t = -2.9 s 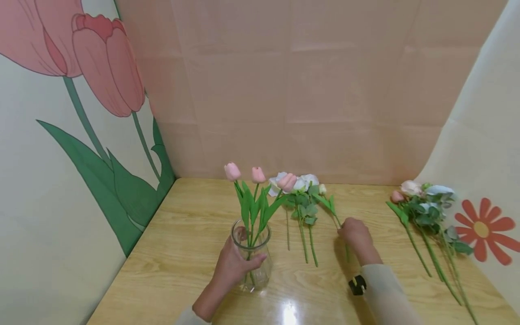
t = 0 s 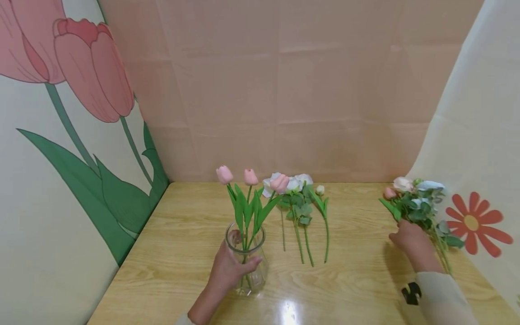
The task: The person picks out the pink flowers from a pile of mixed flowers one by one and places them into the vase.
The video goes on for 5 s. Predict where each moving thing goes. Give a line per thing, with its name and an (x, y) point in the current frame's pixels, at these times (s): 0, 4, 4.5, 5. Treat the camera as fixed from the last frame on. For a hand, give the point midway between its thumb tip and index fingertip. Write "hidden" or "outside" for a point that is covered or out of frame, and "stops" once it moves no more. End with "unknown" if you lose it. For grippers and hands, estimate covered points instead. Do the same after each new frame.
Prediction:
pink tulip: (397, 216) hidden (382, 216) (376, 213)

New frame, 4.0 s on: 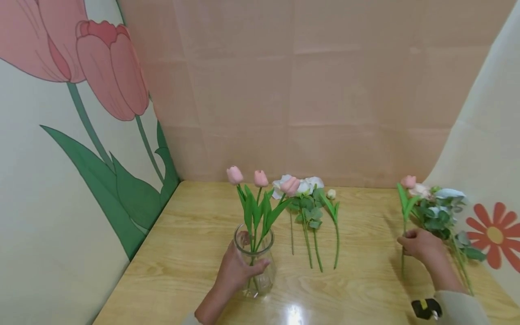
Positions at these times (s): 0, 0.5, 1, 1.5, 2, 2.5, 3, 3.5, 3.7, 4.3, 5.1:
pink tulip: hidden (396, 223) (390, 220) (381, 218) (374, 217) (367, 215) (358, 214) (352, 213) (350, 212) (336, 209) (327, 206)

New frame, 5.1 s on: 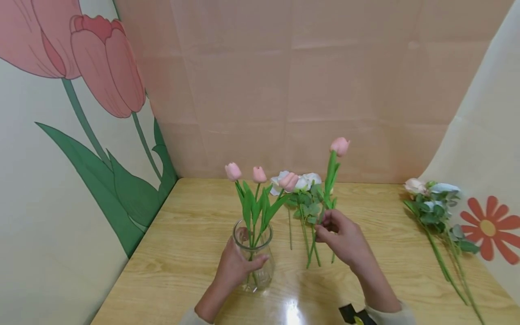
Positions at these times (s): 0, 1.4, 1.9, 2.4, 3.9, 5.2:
pink tulip: (325, 201) (313, 195) (308, 190) (305, 185) (293, 182) (273, 193)
right hand: (329, 225) (314, 220) (308, 216) (303, 212) (292, 207) (280, 222)

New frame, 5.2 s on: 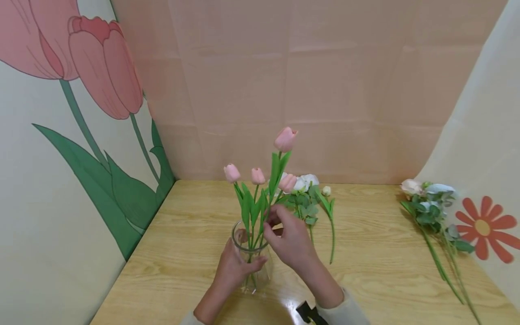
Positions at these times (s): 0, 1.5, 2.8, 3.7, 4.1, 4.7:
pink tulip: (271, 194) (263, 200) (256, 220) stops
right hand: (279, 223) (272, 229) (273, 230) (309, 227) (318, 227) (333, 226)

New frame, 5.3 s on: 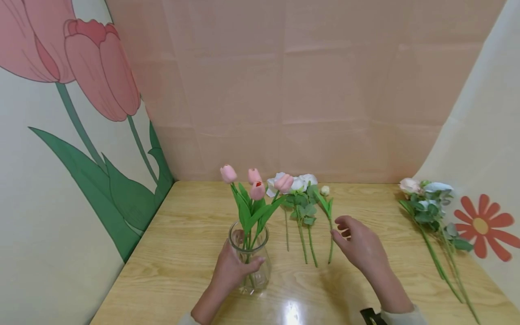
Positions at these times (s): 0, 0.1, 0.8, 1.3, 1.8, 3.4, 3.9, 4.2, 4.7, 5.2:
light blue rose stem: (442, 232) (442, 232) (442, 232) (442, 232) (442, 232) hidden hidden hidden (392, 200) (354, 204)
right hand: (347, 227) (350, 227) (378, 229) (403, 232) (428, 237) unknown

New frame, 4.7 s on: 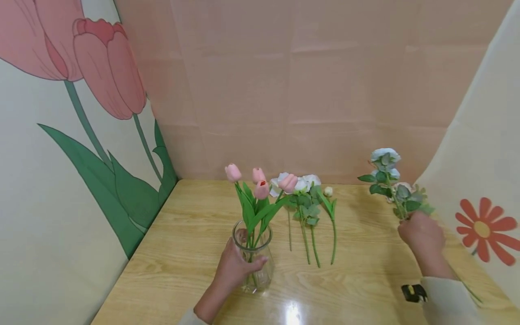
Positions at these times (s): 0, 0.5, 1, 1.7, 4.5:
light blue rose stem: (396, 202) (358, 205) (347, 213) (348, 219) (350, 218)
pale pink rose stem: (424, 226) (424, 226) (424, 226) (424, 226) (398, 210)
right hand: (419, 225) (379, 220) (366, 227) (365, 235) (421, 230)

